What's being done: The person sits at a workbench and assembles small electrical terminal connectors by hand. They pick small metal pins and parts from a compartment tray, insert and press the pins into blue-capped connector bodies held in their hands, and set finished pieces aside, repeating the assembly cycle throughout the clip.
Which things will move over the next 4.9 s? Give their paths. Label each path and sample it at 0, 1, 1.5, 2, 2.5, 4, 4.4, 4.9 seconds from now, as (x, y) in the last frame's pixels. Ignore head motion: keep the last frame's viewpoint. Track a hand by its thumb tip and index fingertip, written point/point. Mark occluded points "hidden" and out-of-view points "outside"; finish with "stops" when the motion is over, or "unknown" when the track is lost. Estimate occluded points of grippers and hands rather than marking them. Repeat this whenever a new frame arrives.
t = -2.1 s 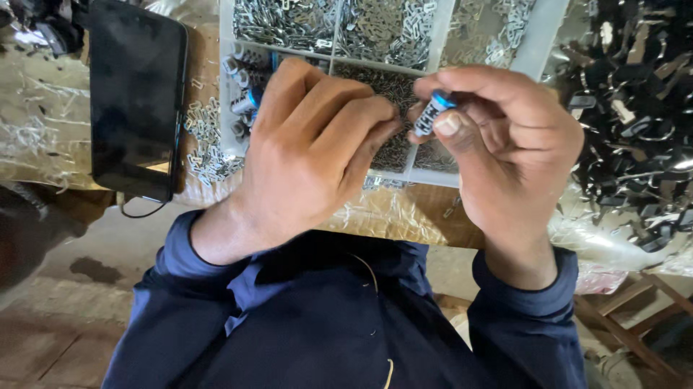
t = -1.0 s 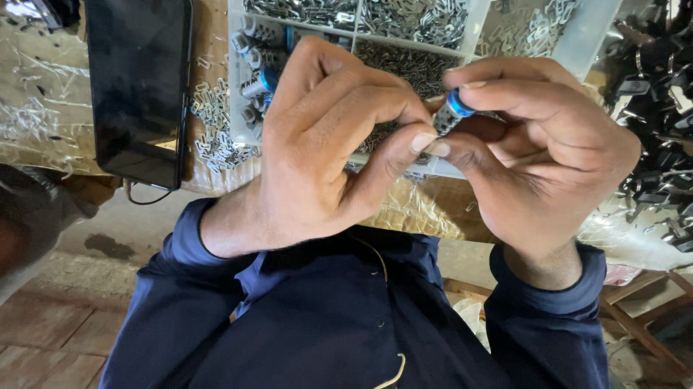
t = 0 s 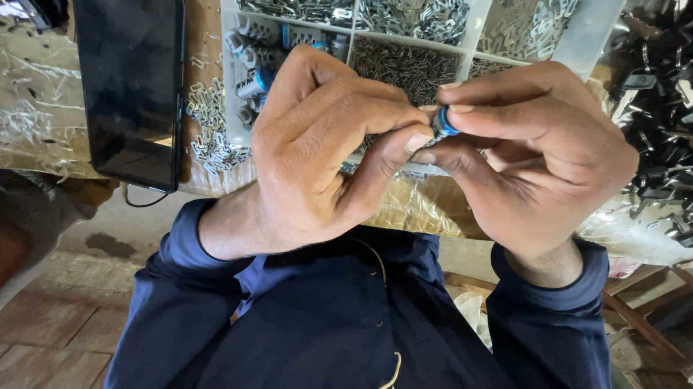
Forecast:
blue-capped metal lock cylinder: (442, 125) (440, 129) (449, 125) (478, 89) (444, 118) (463, 102) (467, 103) (450, 120)
left hand: (429, 136)/(413, 120) (430, 141)/(405, 127) (430, 136)/(422, 116) (416, 106)/(401, 88) (429, 124)/(425, 106) (406, 119)/(410, 91) (404, 114)/(415, 97) (420, 127)/(407, 109)
right hand: (440, 129)/(461, 107) (437, 144)/(460, 114) (446, 140)/(472, 109) (464, 116)/(501, 66) (447, 123)/(465, 97) (460, 117)/(491, 79) (458, 117)/(491, 81) (445, 129)/(474, 98)

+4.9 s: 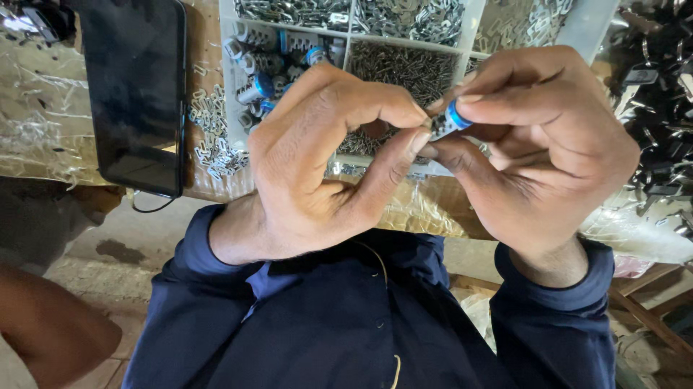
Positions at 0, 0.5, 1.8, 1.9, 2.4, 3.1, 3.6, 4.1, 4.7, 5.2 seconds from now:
blue-capped metal lock cylinder: (449, 120) (420, 151) (442, 122) (436, 128) (456, 106) (457, 100) (517, 286) (442, 268) (589, 243) (458, 272)
black-headed keys on a ring: hidden hidden hidden hidden hidden hidden hidden hidden (540, 213) (516, 209)
left hand: (418, 128)/(405, 109) (413, 158)/(396, 152) (420, 125)/(411, 114) (422, 138)/(411, 124) (412, 110)/(415, 91) (394, 116)/(409, 91) (483, 205)/(515, 187) unknown
right hand: (445, 129)/(472, 97) (431, 141)/(442, 133) (437, 130)/(461, 100) (434, 129)/(454, 107) (451, 119)/(480, 84) (449, 114)/(486, 66) (495, 293)/(531, 283) (431, 281)/(455, 264) (562, 256)/(621, 251) (453, 288)/(479, 264)

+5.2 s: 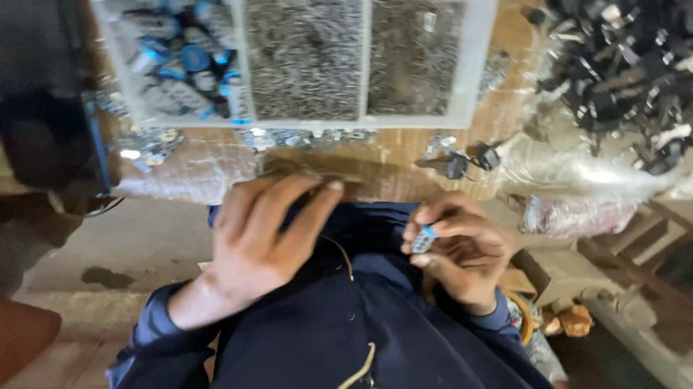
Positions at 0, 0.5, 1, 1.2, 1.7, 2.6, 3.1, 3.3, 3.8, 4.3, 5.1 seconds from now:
blue-capped metal lock cylinder: (423, 239) (405, 241) (391, 240) (388, 242) (363, 232) (377, 235) (373, 233) (373, 244) (369, 256) (429, 249) (376, 234)
left hand: (322, 198)/(336, 180) (342, 199)/(347, 164) (343, 205)/(343, 161) (315, 213)/(329, 188) (332, 243)/(336, 234) (321, 215)/(325, 205) (365, 247)/(377, 236) (366, 242)/(373, 239) (363, 252)/(362, 244) (389, 206)/(405, 178) (329, 239)/(335, 221)
right hand: (421, 256)/(442, 226) (393, 264)/(414, 233) (382, 264)/(405, 232) (380, 265)/(397, 232) (357, 251)/(367, 219) (374, 253)/(385, 219) (369, 262)/(381, 226) (372, 266)/(378, 230) (376, 271)/(379, 248) (430, 276)/(439, 239) (378, 257)/(387, 217)

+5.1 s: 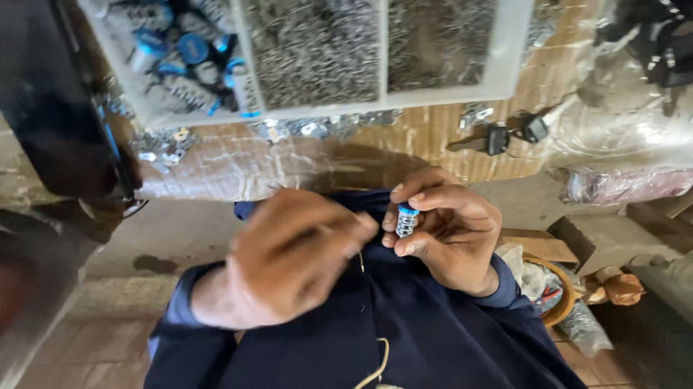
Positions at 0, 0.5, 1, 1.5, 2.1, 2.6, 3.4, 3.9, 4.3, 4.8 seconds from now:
blue-capped metal lock cylinder: (406, 219) (362, 258) (408, 229) (396, 215) (369, 215) (326, 220) (337, 214) (344, 204) (358, 197) (346, 213)
left hand: (357, 227)/(362, 209) (359, 266)/(363, 252) (339, 194)/(349, 172) (323, 209)/(331, 198) (344, 226)/(339, 220) (267, 207)/(236, 188) (250, 199)/(216, 165) (247, 189)/(229, 189) (336, 239)/(334, 224) (260, 202)/(241, 178)
right hand: (409, 243)/(418, 200) (372, 271)/(368, 239) (411, 245)/(415, 205) (390, 234)/(404, 196) (366, 240)/(370, 198) (333, 248)/(323, 204) (343, 237)/(337, 186) (344, 229)/(345, 182) (361, 226)/(360, 187) (348, 228)/(344, 188)

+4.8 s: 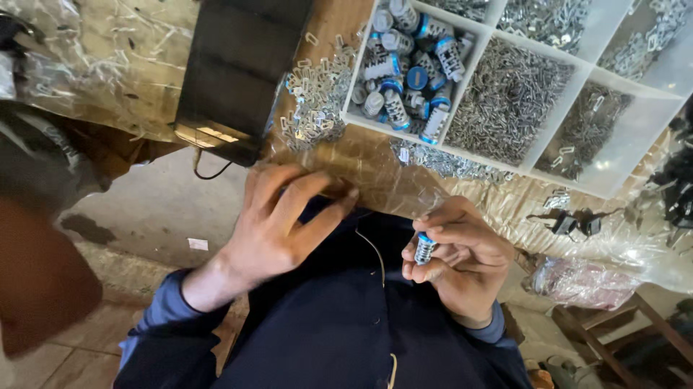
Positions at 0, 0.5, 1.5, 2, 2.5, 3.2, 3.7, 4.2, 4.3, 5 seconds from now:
blue-capped metal lock cylinder: (424, 247) (439, 253) (557, 304) (500, 262) (430, 255) hidden hidden hidden hidden hidden
black-headed keys on a ring: (577, 225) (577, 225) (577, 225) (391, 256) (342, 247) hidden hidden hidden hidden hidden
blue-capped metal lock cylinder: hidden hidden hidden hidden hidden hidden (524, 76) (547, 128) (533, 138) (603, 102)
left hand: (347, 212)/(348, 187) (431, 266)/(442, 260) (528, 274)/(563, 254) (402, 268)/(414, 231) (392, 255)/(376, 238) (463, 95)/(496, 57) (495, 134)/(522, 102) (514, 107)/(564, 71) (516, 111)/(560, 74) (512, 125)/(520, 97)
right hand: (419, 261)/(433, 226) (431, 275)/(447, 242) (556, 318)/(571, 288) (514, 271)/(510, 251) (438, 259)/(441, 248) (544, 231)/(555, 219) (546, 126)/(558, 79) (549, 133)/(575, 82) (557, 146)/(594, 76) (638, 99)/(591, 44)

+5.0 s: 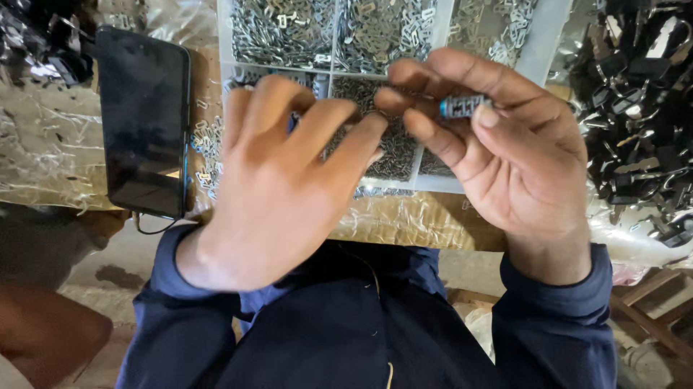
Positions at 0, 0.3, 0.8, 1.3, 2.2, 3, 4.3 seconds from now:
blue-capped metal lock cylinder: (463, 107) (475, 102) (449, 123) (439, 136) (430, 156) (429, 149) (442, 130)
left hand: (378, 146)/(374, 121) (397, 137)/(383, 123) (390, 137)/(375, 117) (388, 141)/(390, 120) (416, 164)/(404, 148) (408, 160)/(397, 146) (400, 142)/(387, 130)
right hand: (487, 101)/(442, 55) (498, 99)/(455, 58) (435, 144)/(457, 83) (428, 150)/(454, 111) (424, 170)/(446, 141) (425, 159)/(445, 132) (431, 145)/(458, 101)

